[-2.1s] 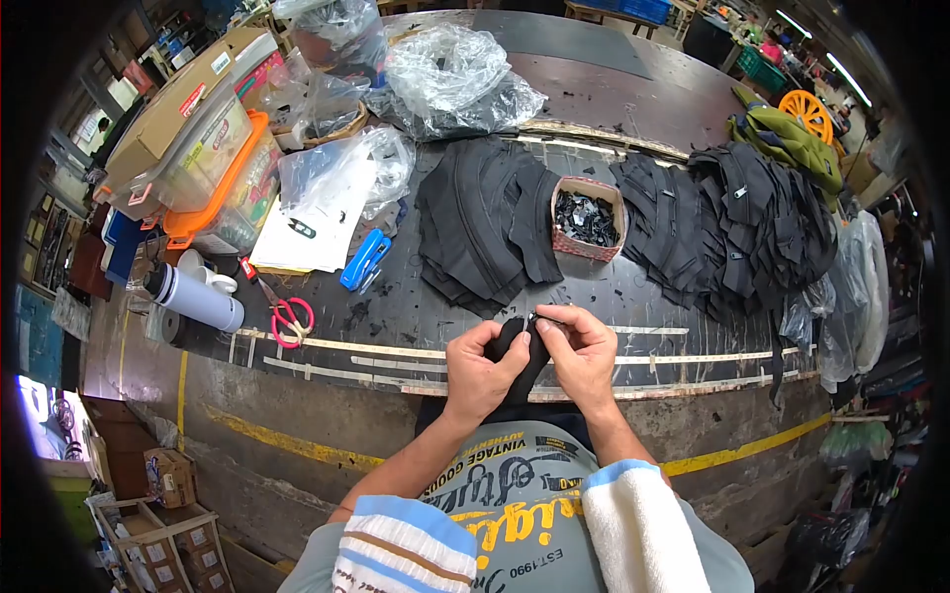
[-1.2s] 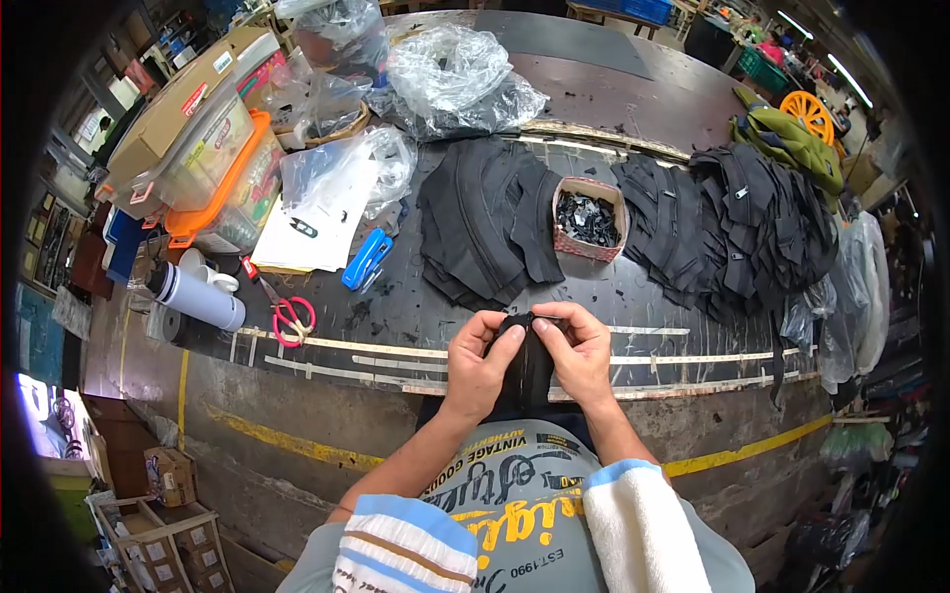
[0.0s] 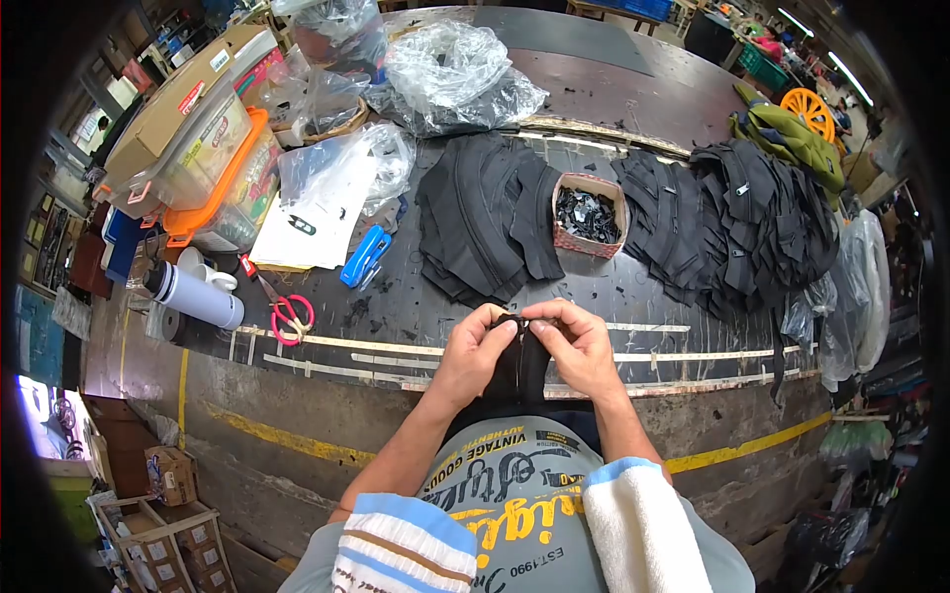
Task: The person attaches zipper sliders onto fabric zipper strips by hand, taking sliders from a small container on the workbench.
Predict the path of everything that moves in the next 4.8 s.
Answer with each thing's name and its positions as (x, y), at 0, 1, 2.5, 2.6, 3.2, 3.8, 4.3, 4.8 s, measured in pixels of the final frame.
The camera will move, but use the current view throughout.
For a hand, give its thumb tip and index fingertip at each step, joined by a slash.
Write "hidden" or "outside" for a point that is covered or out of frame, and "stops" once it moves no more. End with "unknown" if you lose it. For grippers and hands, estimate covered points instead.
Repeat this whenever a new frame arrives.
black fabric zipper strip: (518, 369) (503, 351) (500, 357) (501, 358) (502, 356) (502, 361) (520, 346) (687, 182)
small metal zipper slider: (524, 323) (512, 299) (512, 301) (516, 300) (513, 300) (509, 293) (625, 228) (695, 189)
left hand: (510, 333)/(515, 335) (507, 311)/(509, 315) (507, 317)/(508, 324) (507, 317)/(510, 324) (492, 299)/(498, 316) (499, 274)/(499, 296) (515, 253)/(519, 272) (473, 284)/(474, 267)
right hand: (536, 330)/(524, 320) (522, 301)/(513, 293) (516, 307)/(512, 294) (517, 310)/(514, 295) (529, 304)/(526, 292) (526, 305)/(518, 297) (544, 283)/(544, 278) (730, 213)/(736, 210)

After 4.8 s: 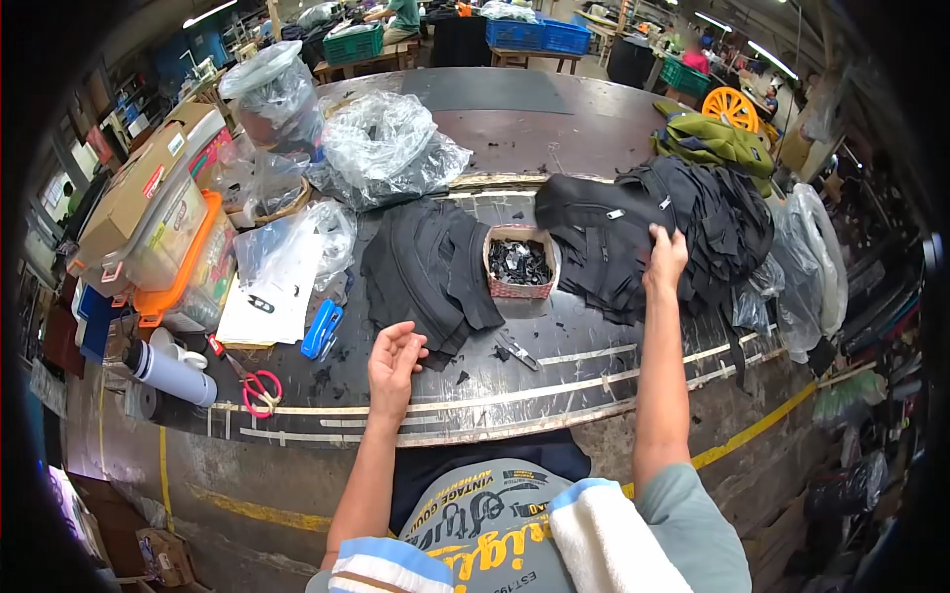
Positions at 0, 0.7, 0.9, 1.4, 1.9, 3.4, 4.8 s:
black fabric zipper strip: (597, 212) (584, 250) (584, 250) (584, 250) (584, 250) hidden hidden
black fabric zipper strip: hidden (401, 277) (390, 281) (462, 369) (472, 399) (455, 402) (465, 398)
left hand: (416, 342)/(416, 327) (398, 283)/(375, 280) (387, 286)/(367, 273) (455, 382)/(426, 328) (455, 349)/(451, 334) (426, 351)/(428, 342) (475, 353)/(473, 351)
right hand: (651, 229)/(658, 224) (606, 290)/(620, 278) (572, 299)/(579, 287) (479, 328)/(475, 316) (471, 346)/(465, 339) (520, 243)/(518, 242) (491, 335)/(483, 327)

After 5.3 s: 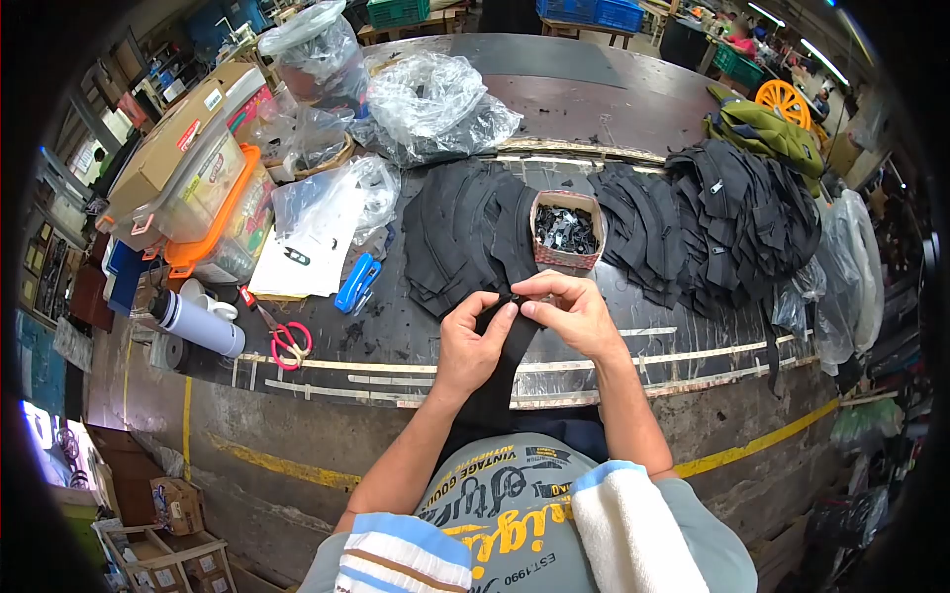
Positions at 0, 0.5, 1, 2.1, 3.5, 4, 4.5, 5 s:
black fabric zipper strip: (502, 363) (518, 362) (521, 367) (504, 368) (518, 370) (511, 367) stops

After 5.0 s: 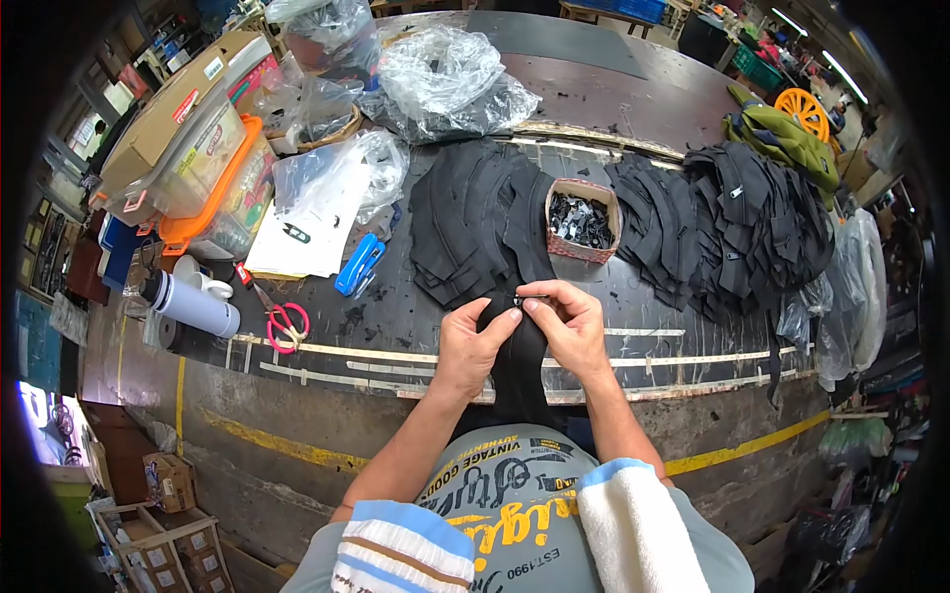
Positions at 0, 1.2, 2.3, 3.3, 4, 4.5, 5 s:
small metal zipper slider: (518, 301) (508, 314) (509, 319) (519, 306) (507, 319) (515, 308) (515, 305)
left hand: (515, 316)/(518, 317) (498, 317)/(502, 315) (500, 319)/(507, 322) (503, 322)/(507, 318) (497, 323)/(502, 319) (503, 318)/(504, 323) (506, 321)/(509, 327)
right hand: (531, 308)/(522, 296) (521, 317)/(511, 304) (522, 316)/(508, 312) (528, 312)/(516, 301) (518, 323)/(508, 310) (525, 315)/(514, 303) (527, 315)/(518, 300)

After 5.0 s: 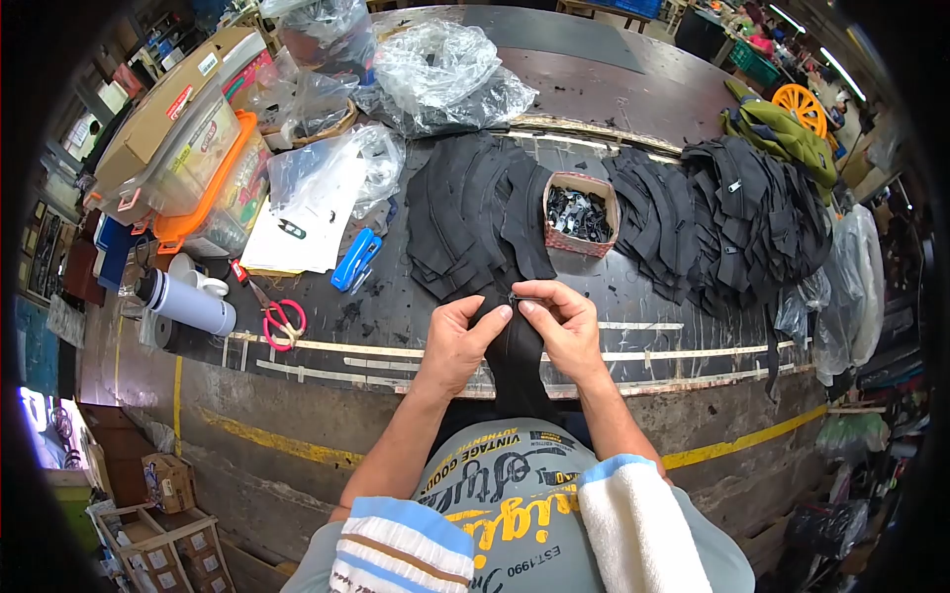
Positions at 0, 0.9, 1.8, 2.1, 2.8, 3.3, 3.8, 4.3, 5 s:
black fabric zipper strip: (517, 363) (515, 364) (520, 366) (516, 366) (508, 367) (465, 314) (491, 351) (510, 365) (510, 363)
small metal zipper slider: (514, 299) (512, 305) (513, 302) (516, 303) (501, 300) (426, 275) hidden hidden hidden
left hand: (505, 315)/(508, 322) (505, 318)/(506, 318) (507, 323)/(510, 328) (506, 322)/(506, 331) (491, 294)/(500, 296) (390, 233)/(404, 232) (496, 309)/(505, 275) (519, 299)/(519, 288) (509, 321)/(511, 317)
right hand: (526, 309)/(517, 294) (521, 314)/(510, 301) (525, 307)/(518, 296) (519, 312)/(517, 301) (515, 312)/(515, 306) (532, 359)/(524, 341) (536, 304)/(533, 284) (531, 289)/(522, 291) (572, 226)/(566, 220)

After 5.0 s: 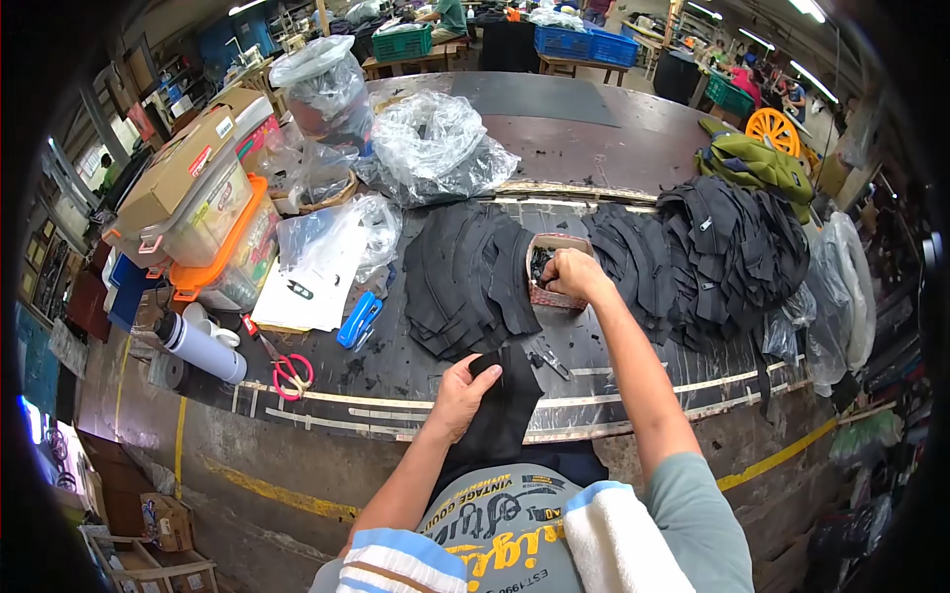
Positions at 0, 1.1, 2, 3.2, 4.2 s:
black fabric zipper strip: (499, 408) (499, 400) (512, 403) (511, 401) (519, 395)
left hand: (496, 370)/(498, 367) (505, 353)/(506, 351) (516, 363)/(515, 359) (519, 362)/(517, 359) (514, 345)/(512, 337)
right hand: (554, 282)/(549, 277) (537, 322)/(534, 311) (548, 337)/(542, 324) (542, 343)/(535, 337) (530, 343)/(527, 329)

